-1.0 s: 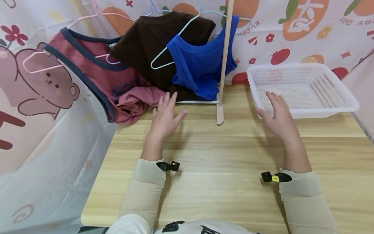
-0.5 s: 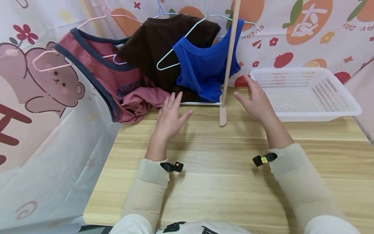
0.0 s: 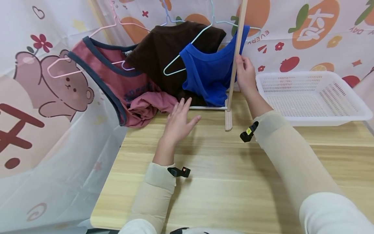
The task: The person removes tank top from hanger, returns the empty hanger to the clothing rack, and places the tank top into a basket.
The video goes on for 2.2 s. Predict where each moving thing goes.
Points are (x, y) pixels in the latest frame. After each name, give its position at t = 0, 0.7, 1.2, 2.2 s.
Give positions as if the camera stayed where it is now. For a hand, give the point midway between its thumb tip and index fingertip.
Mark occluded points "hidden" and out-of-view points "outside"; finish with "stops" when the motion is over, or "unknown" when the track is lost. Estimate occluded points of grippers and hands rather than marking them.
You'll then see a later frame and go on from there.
left hand: (186, 106) (188, 108) (186, 103) (197, 22)

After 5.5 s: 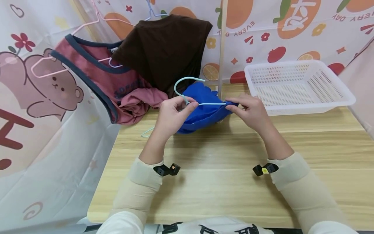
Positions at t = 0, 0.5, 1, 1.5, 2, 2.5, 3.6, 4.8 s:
blue tank top: (203, 110) (206, 112) (209, 112) (212, 111) (210, 115) (210, 122) (216, 116) (210, 123)
mint green hanger: (193, 107) (195, 108) (194, 108) (193, 109) (197, 107) (203, 106) (208, 104) (185, 76)
left hand: (184, 107) (187, 107) (186, 104) (181, 109) (180, 101) (188, 97) (194, 101) (158, 80)
right hand: (218, 103) (226, 106) (238, 99) (252, 91) (235, 102) (211, 119) (184, 133) (186, 151)

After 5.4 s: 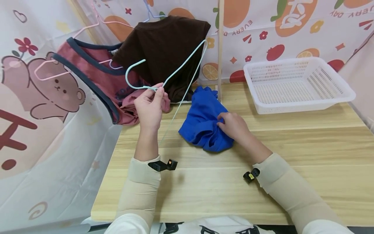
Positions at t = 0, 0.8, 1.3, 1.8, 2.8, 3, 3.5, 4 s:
blue tank top: (205, 123) (206, 123) (209, 125) (209, 125) (209, 125) (210, 125) (210, 127) (211, 132)
mint green hanger: (175, 88) (173, 80) (175, 53) (184, 29) (205, 33) (202, 32) stops
left hand: (154, 85) (157, 71) (161, 39) (172, 11) (192, 20) (191, 21) (209, 60) (197, 110)
right hand: (207, 122) (202, 130) (205, 136) (205, 136) (206, 137) (206, 137) (206, 140) (201, 148)

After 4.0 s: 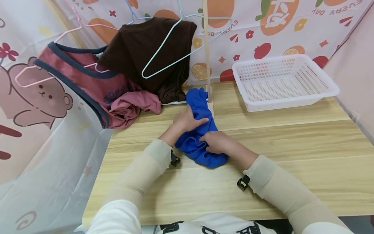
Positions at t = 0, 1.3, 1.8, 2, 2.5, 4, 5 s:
blue tank top: (202, 131) (201, 136) (208, 136) (208, 136) (217, 127) (214, 117) (218, 123)
left hand: (188, 110) (195, 106) (212, 108) (210, 107) (198, 110) (204, 113) (204, 123)
right hand: (193, 148) (197, 115) (189, 125) (190, 124) (204, 116) (210, 103) (208, 111)

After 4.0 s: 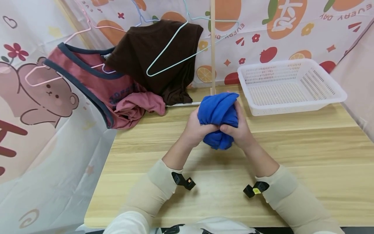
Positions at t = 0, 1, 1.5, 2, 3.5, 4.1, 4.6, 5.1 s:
blue tank top: (219, 120) (222, 126) (219, 125) (223, 113) (228, 113) (261, 75) (258, 80) (257, 85)
left hand: (209, 116) (209, 126) (216, 127) (212, 123) (221, 119) (211, 138) (207, 153) (207, 154)
right hand: (215, 106) (213, 114) (210, 114) unknown

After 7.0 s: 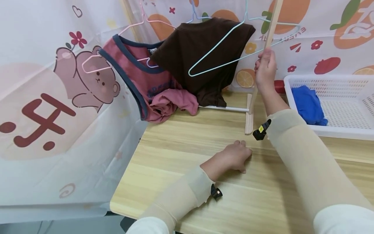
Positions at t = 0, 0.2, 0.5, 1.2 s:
left hand: (239, 167) (239, 162) (233, 132) (176, 3)

